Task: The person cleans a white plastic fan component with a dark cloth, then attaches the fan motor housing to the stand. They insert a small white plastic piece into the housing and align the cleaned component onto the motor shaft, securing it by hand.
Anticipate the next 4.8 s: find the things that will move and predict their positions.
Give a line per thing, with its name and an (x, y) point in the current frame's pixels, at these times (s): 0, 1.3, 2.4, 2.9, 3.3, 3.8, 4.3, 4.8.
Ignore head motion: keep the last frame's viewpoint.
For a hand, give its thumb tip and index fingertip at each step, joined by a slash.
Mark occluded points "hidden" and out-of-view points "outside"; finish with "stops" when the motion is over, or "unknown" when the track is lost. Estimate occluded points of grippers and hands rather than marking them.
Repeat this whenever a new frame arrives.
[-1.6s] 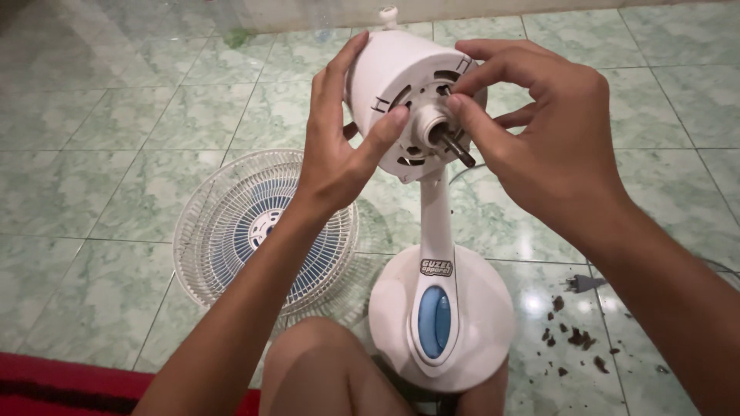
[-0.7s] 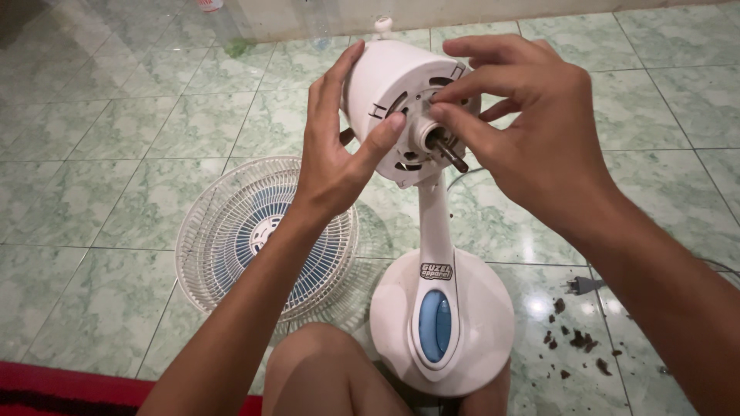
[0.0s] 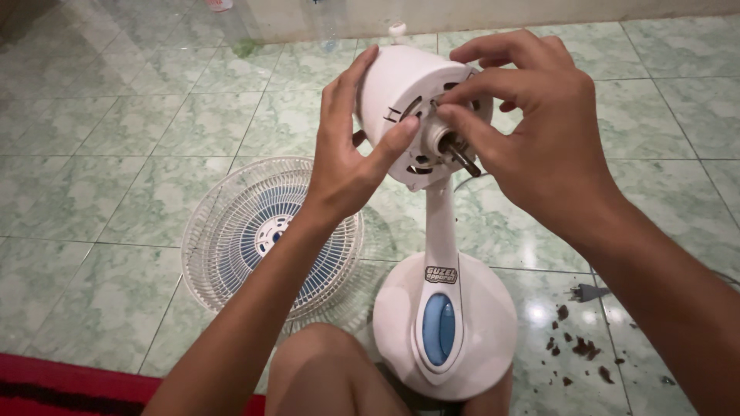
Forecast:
white fan with motor housing and stand: (439, 199) (424, 202) stops
left hand: (411, 129)/(369, 52) (413, 131)/(367, 51) (407, 123)/(359, 51) (407, 123)/(359, 52) (407, 121)/(359, 52) (406, 122)/(361, 56) (406, 118)/(338, 52) (406, 127)/(324, 48)

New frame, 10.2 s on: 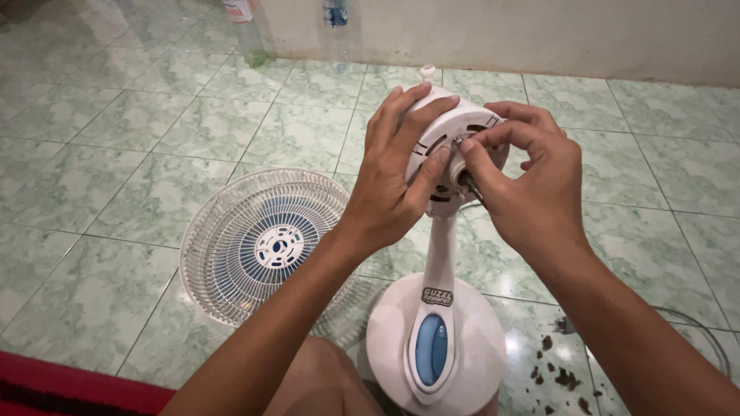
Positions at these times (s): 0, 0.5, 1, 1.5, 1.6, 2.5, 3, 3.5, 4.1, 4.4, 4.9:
white fan with motor housing and stand: (443, 226) (441, 225) (442, 224) (453, 224) (458, 226) (458, 225) (459, 224) (457, 225) (450, 226) stops
small metal screw: (458, 141) (455, 140) (456, 139) (476, 151) (482, 151) (485, 147) (476, 143) (466, 141) stops
right hand: (467, 147)/(469, 147) (466, 149)/(467, 148) (463, 155)/(471, 150) (479, 167)/(487, 155) (480, 161)/(489, 147) (482, 159)/(493, 148) (477, 153)/(487, 143) (469, 155)/(481, 142) (467, 150)/(476, 139) stops

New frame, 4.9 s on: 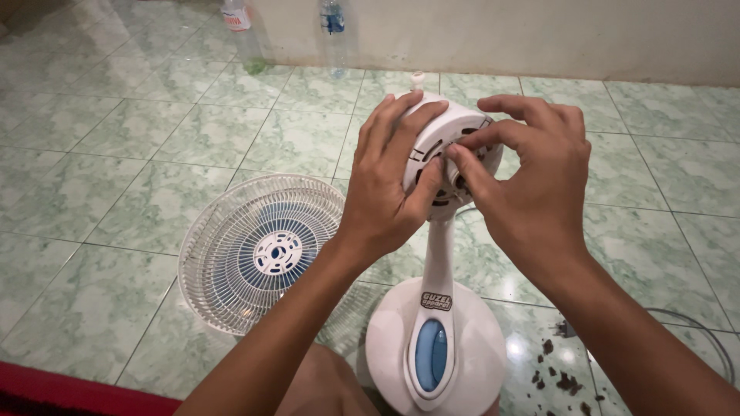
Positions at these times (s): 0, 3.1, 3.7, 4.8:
white fan with motor housing and stand: (441, 231) (466, 240) (442, 241) (436, 256)
black-handled screwdriver: hidden (675, 393) (542, 210) (518, 238)
metal screwdriver shaft: hidden (666, 350) (525, 151) (397, 128)
left hand: (437, 165)/(437, 107) (428, 155)/(435, 115) (428, 176)/(415, 95) (388, 128)/(414, 126)
right hand: (458, 155)/(467, 146) (672, 397)/(683, 392) (539, 220)/(549, 208) (515, 261)/(528, 230)

